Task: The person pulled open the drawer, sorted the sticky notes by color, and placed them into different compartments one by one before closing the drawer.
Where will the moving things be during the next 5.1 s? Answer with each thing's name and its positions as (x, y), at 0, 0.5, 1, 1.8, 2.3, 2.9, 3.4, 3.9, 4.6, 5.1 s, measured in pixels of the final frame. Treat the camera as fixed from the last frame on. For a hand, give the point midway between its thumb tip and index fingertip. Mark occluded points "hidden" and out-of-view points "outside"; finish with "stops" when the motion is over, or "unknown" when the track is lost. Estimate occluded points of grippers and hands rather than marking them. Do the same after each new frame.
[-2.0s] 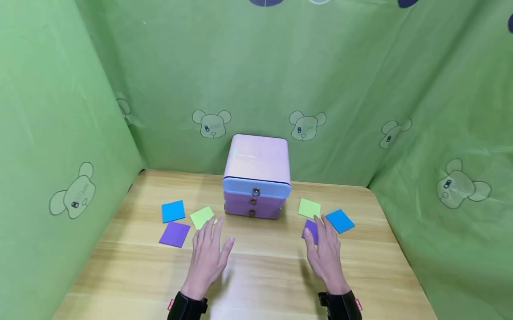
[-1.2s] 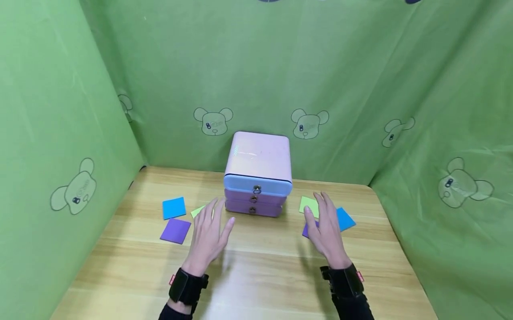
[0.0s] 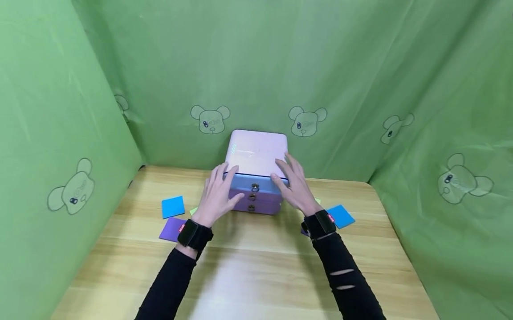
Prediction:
left hand: (253, 180) (254, 176) (253, 175) (252, 175) (251, 175) (249, 174) (247, 173) (244, 172) stops
right hand: (287, 168) (284, 170) (284, 170) (284, 169) (283, 170) (281, 170) (279, 171) (275, 171) stops

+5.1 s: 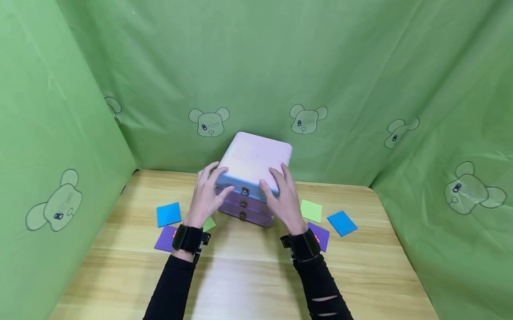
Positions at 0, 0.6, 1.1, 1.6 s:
left hand: (243, 179) (248, 189) (259, 193) (259, 193)
right hand: (279, 175) (284, 164) (285, 155) (284, 150)

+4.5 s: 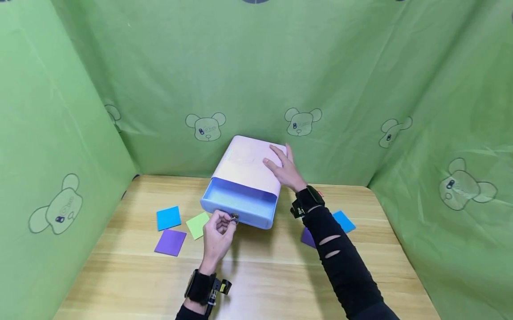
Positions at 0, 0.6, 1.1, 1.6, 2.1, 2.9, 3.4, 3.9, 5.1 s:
left hand: (246, 222) (244, 225) (242, 224) (222, 216) (198, 204) (190, 201) (187, 206) (187, 212) (186, 215)

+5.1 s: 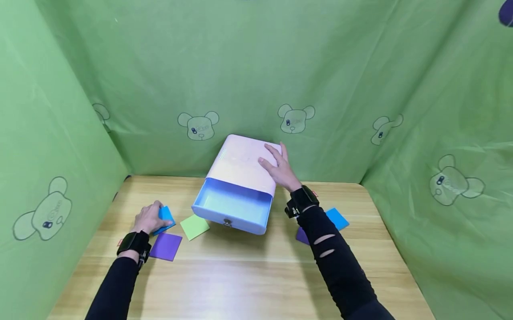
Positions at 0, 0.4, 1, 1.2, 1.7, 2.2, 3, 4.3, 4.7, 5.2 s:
blue sticky note pad: (164, 219) (164, 219) (162, 221) (162, 220) (163, 210) (165, 199) (168, 190) (197, 191) (201, 191) hidden
left hand: (180, 215) (180, 214) (170, 212) (168, 212) (169, 204) (169, 195) (170, 187) (200, 184) (205, 184) unknown

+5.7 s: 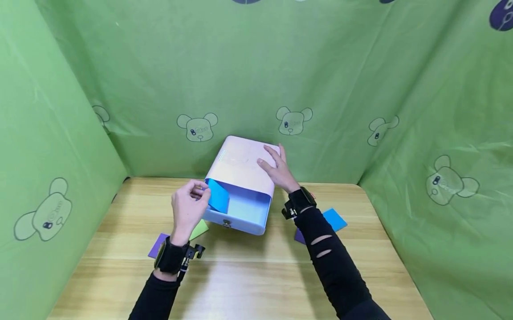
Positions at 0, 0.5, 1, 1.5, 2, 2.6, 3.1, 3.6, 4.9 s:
blue sticky note pad: hidden (224, 200) (230, 200) (232, 203) (235, 204) (240, 205) stops

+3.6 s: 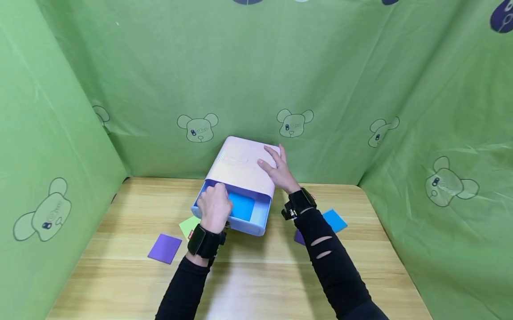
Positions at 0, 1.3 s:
left hand: (237, 200) (247, 179)

